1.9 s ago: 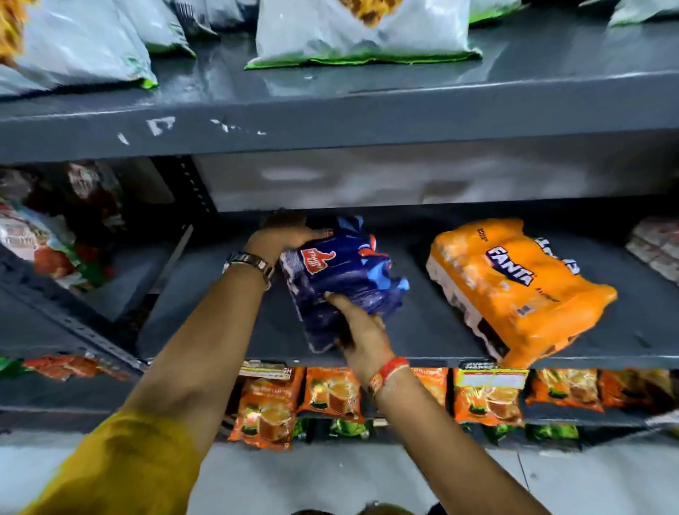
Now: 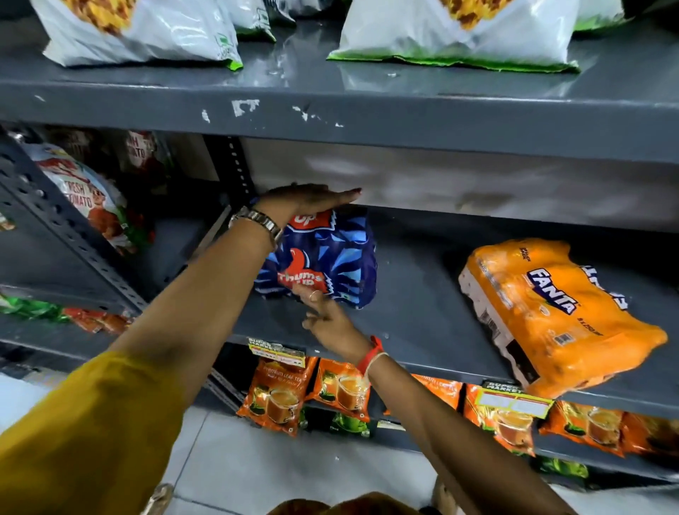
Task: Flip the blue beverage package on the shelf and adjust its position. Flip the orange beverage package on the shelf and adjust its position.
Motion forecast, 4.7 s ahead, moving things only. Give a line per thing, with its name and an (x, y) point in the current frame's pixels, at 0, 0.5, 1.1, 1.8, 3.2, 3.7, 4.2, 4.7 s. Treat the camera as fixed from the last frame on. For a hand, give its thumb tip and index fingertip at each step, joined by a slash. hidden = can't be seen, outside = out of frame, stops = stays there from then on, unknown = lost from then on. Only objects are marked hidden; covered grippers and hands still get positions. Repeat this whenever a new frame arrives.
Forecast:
blue Thums Up multipack: (318, 255) (309, 251) (299, 281) (282, 280) stops
orange Fanta multipack: (554, 313) (554, 313) (554, 313) (548, 312) (547, 284) (552, 284) (550, 279) (530, 277)
left hand: (349, 185)/(329, 198) (244, 253)/(239, 254) (234, 279)/(227, 276) (515, 268)/(493, 241) (527, 327)/(525, 324) (510, 217)/(504, 250) (578, 179)/(534, 218) (472, 277)/(454, 273)
right hand: (312, 323)/(294, 291) (363, 254)/(362, 257) (367, 290)/(375, 279) (575, 348)/(579, 371) (633, 290)/(626, 256) (638, 349)/(624, 327) (578, 326)/(597, 293) (606, 294)/(613, 280)

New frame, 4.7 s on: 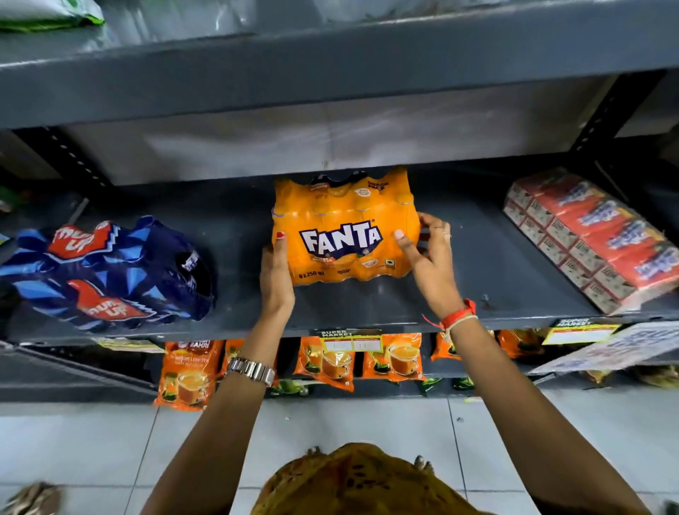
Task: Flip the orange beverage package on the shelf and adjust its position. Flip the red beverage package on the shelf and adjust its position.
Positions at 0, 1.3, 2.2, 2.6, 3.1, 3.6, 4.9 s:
orange Fanta multipack: (344, 226) (332, 253) stops
red juice carton multipack: (591, 238) (588, 232) (519, 228) (532, 226) (533, 227) (526, 226) (596, 266)
left hand: (283, 237)/(280, 235) (526, 210)/(495, 188) (474, 256)/(446, 229) (509, 234)/(495, 229) (575, 185)/(543, 184) (473, 216)/(482, 216) (530, 256)/(518, 253)
right hand: (397, 231)/(413, 216) (627, 269)/(643, 266) (615, 237)/(626, 199) (619, 244)/(619, 226) (496, 295)/(495, 254) (604, 216)/(608, 211) outside

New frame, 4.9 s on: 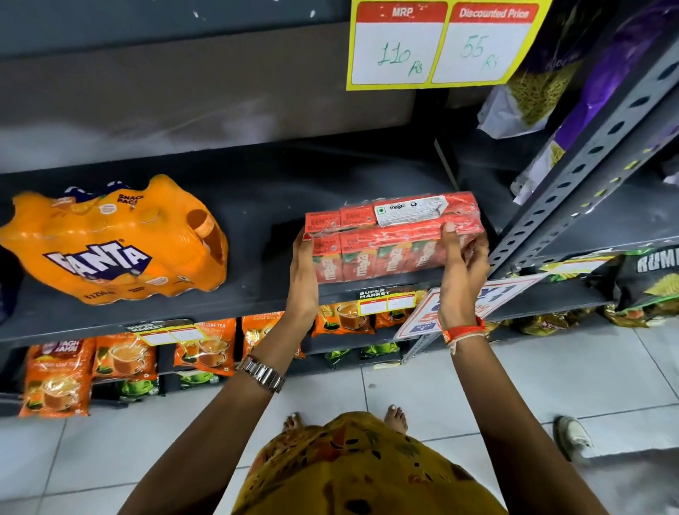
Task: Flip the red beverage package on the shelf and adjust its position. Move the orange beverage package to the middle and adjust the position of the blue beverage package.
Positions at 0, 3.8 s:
left hand: (307, 234)/(320, 230) outside
right hand: (446, 228)/(462, 220) outside

